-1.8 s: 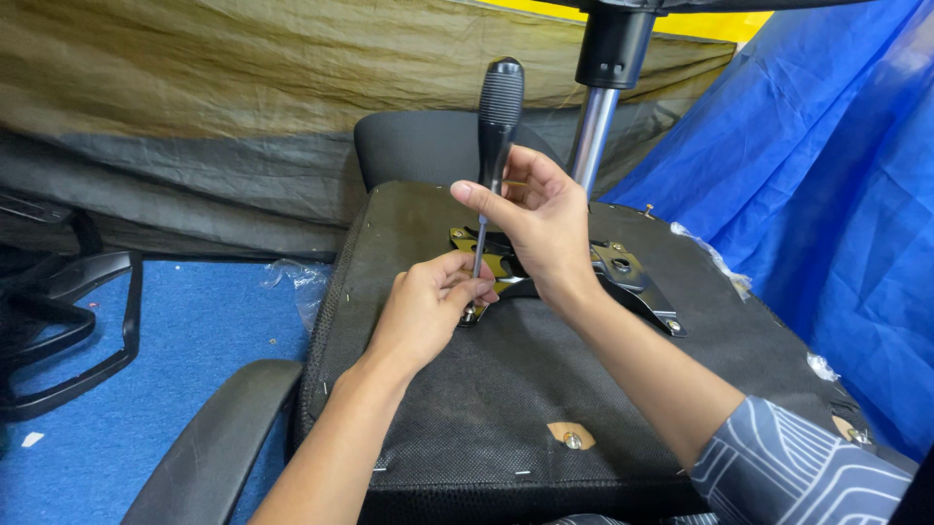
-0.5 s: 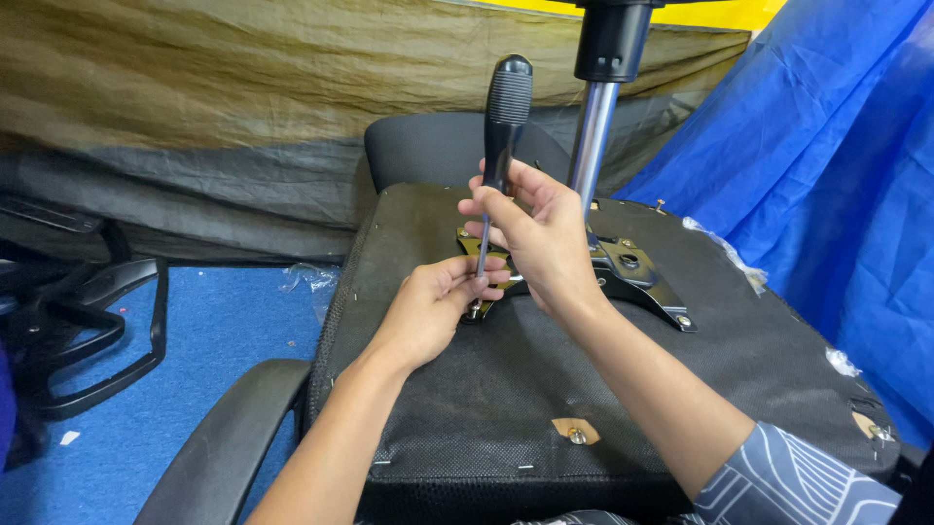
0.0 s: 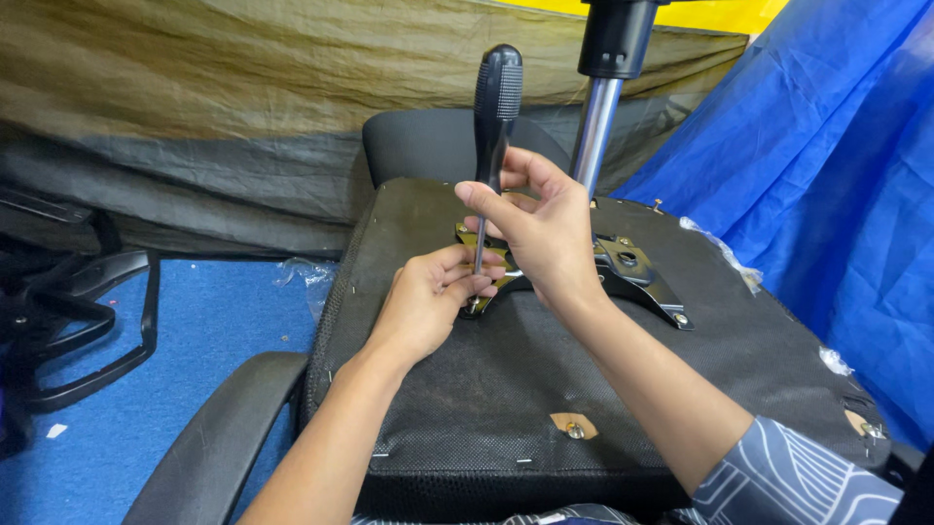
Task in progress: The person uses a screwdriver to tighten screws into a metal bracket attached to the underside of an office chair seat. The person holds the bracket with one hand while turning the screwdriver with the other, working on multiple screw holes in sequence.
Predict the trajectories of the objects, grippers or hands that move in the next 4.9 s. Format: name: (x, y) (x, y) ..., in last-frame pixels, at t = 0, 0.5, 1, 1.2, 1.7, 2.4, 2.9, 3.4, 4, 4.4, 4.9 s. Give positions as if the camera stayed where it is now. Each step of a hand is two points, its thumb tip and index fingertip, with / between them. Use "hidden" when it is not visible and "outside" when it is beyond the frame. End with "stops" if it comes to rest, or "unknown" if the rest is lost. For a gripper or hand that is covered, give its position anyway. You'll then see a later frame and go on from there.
black-handled screwdriver: (490, 156) (490, 154) (494, 158) (488, 160) (490, 157) (505, 156) (499, 152) (507, 155) (519, 153) (495, 156) (503, 151)
left hand: (486, 275)/(498, 263) (489, 274)/(498, 268) (485, 279)/(497, 278) (487, 276)/(502, 273) (479, 282)/(494, 268) (488, 287)/(490, 280) (491, 273)/(500, 262) (486, 279)/(486, 269) (476, 278)/(484, 263) (475, 273)/(498, 254) (484, 273)/(488, 246)
right hand: (466, 188)/(481, 153) (460, 181)/(471, 161) (467, 187)/(475, 176) (460, 194)/(469, 181) (479, 181)/(473, 165) (490, 181)/(490, 165) (480, 182)/(499, 159) (477, 177)/(486, 168) (497, 171)/(493, 155) (470, 185)/(483, 151) (477, 189)/(476, 174)

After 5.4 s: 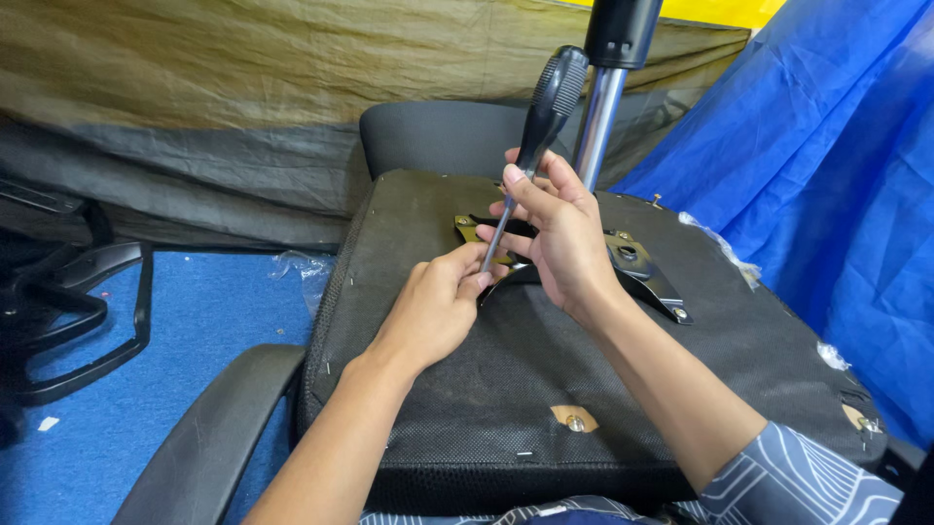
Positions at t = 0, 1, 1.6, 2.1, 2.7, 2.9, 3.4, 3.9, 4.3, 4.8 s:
black-handled screwdriver: (531, 150) (513, 148) (512, 147) (507, 147) (529, 151) (513, 149) (523, 146) (545, 157) (540, 152) (539, 150)
left hand: (484, 273)/(499, 256) (486, 271)/(495, 261) (490, 279)/(500, 262) (493, 279)/(498, 262) (488, 280)/(495, 263) (485, 290)/(498, 260) (491, 292)/(490, 273) (488, 282)/(485, 263) stops
right hand: (511, 171)/(506, 161) (501, 172)/(499, 160) (498, 177)/(515, 148) (485, 172)/(508, 171) (492, 173)/(504, 158) (488, 180)/(501, 153) (494, 159)/(494, 160) (537, 169)/(519, 162) (511, 153)/(507, 161) (518, 169)/(505, 146)

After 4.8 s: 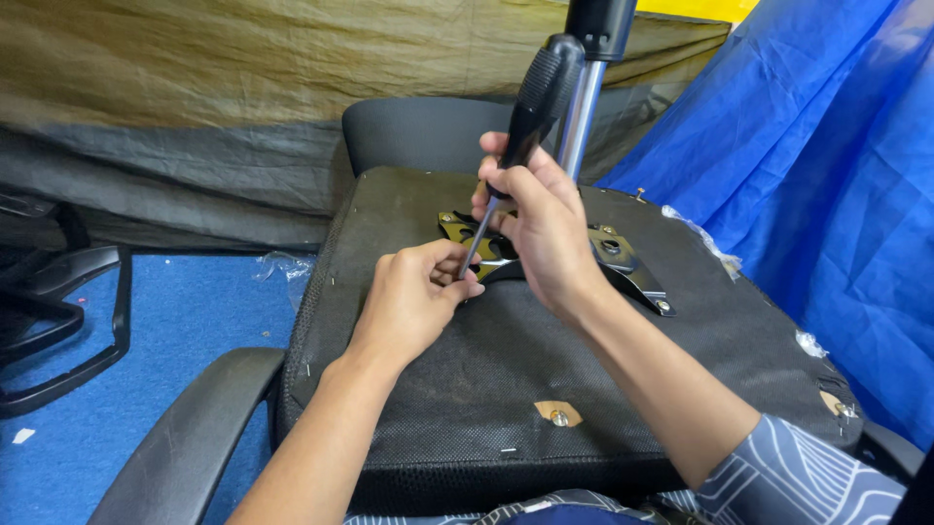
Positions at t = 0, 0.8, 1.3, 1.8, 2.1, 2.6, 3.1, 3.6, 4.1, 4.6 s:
black-handled screwdriver: (518, 146) (478, 148) (490, 142) (504, 141) (507, 140) (495, 140) (493, 140) (490, 139) (491, 142) (516, 146)
right hand: (496, 165)/(483, 142) (452, 175)/(452, 162) (463, 176)/(477, 152) (473, 156)/(478, 155) (480, 163)/(486, 155) (462, 167)/(468, 153) (457, 168)/(474, 155) (466, 178)/(475, 152) (451, 180)/(462, 156) (474, 161)/(483, 143)

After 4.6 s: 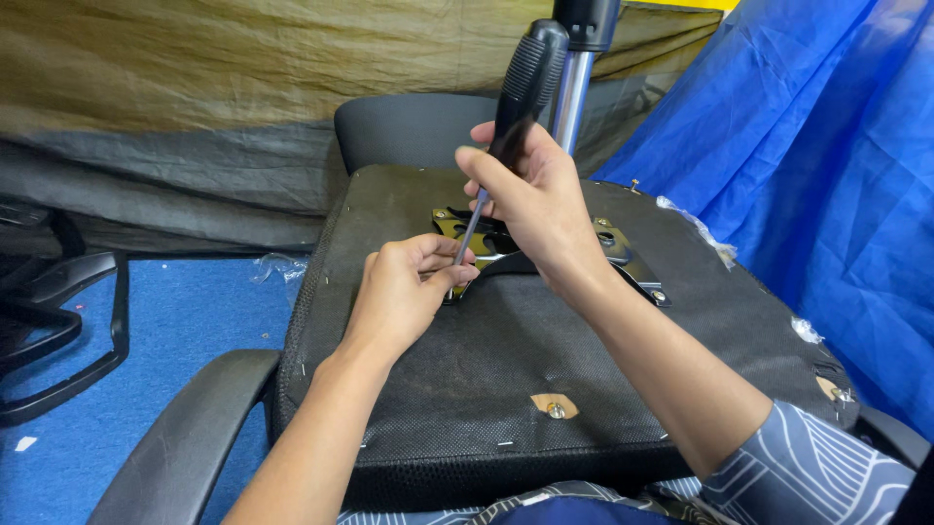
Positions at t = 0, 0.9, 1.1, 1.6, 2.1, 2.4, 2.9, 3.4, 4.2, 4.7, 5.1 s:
black-handled screwdriver: (506, 139) (484, 133) (478, 136) (497, 132) (496, 130) (461, 132) (479, 129) (484, 134) (477, 131) (458, 139) (492, 131)
left hand: (469, 267)/(466, 256) (465, 274)/(454, 260) (463, 274)/(453, 264) (463, 270)/(464, 261) (464, 273)/(465, 260) (462, 273)/(459, 257) (466, 276)/(455, 260) (465, 275)/(458, 256) (451, 277)/(459, 256) (449, 278)/(448, 268) (458, 283)/(449, 263)
right hand: (464, 155)/(473, 136) (449, 165)/(466, 135) (439, 170)/(449, 149) (476, 155)/(471, 142) (483, 156)/(477, 131) (446, 171)/(450, 145) (446, 157)/(450, 145) (448, 159)/(453, 156) (462, 164)/(457, 137) (441, 182)/(445, 157) (466, 150)/(467, 154)

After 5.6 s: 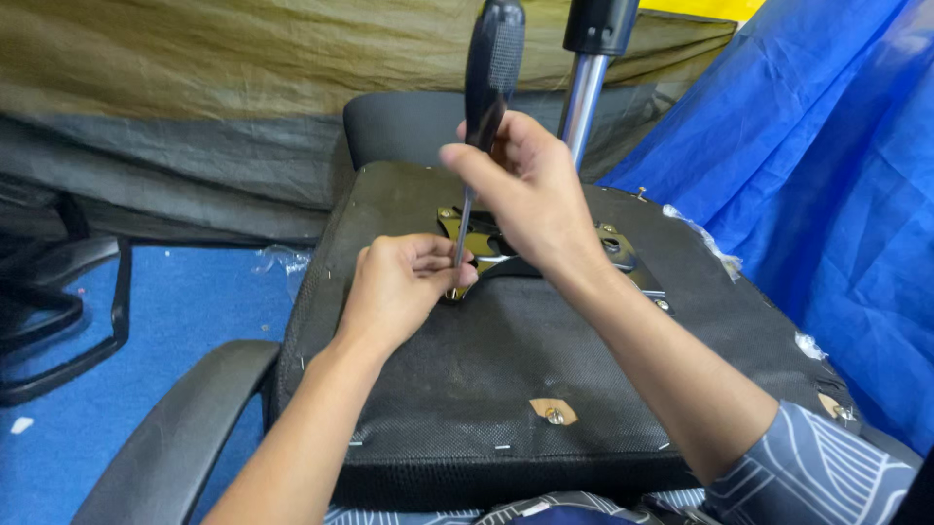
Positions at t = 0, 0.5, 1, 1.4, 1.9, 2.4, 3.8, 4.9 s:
black-handled screwdriver: (480, 125) (463, 135) (483, 142) (495, 132) (493, 136) (486, 131) (463, 132) (490, 143)
left hand: (467, 274)/(461, 261) (452, 259)/(464, 253) (457, 277)/(461, 253) (467, 287)/(460, 269) (457, 281)/(452, 262) (466, 279)/(460, 269) (462, 286)/(447, 272) (457, 277)/(452, 260)
right hand: (453, 155)/(462, 142) (440, 168)/(456, 126) (443, 171)/(459, 147) (460, 155)/(475, 131) (472, 162)/(478, 121) (464, 163)/(469, 137) (461, 175)/(460, 135) (451, 184)/(459, 152)

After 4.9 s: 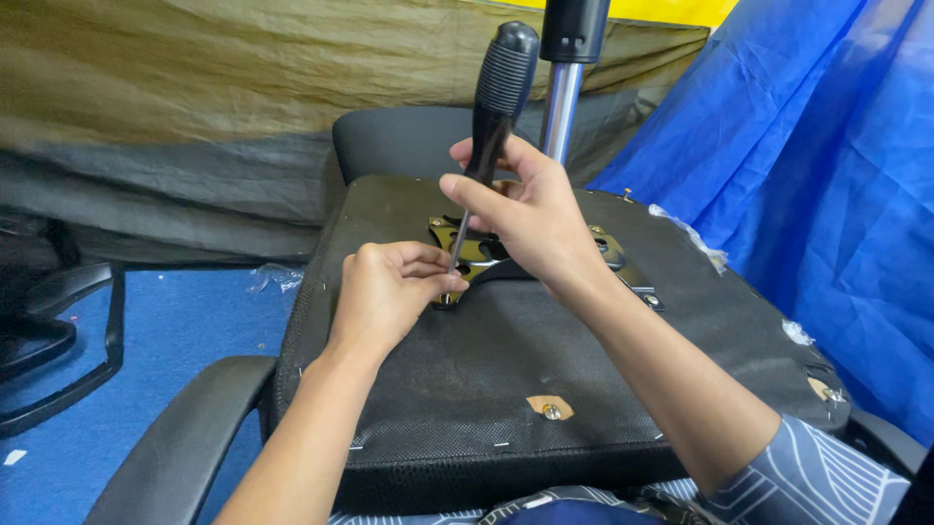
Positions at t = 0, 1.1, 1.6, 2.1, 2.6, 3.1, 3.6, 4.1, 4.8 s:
black-handled screwdriver: (485, 146) (472, 139) (471, 139) (473, 139) (497, 139) (480, 134) (498, 138) (495, 140) (508, 138)
right hand: (448, 185)/(455, 155) (457, 172)/(472, 116) (443, 182)/(456, 120) (440, 182)/(453, 134) (470, 169)/(479, 144) (458, 165)/(472, 139) (474, 172)/(484, 137) (455, 175)/(475, 145) (473, 152)/(485, 131)

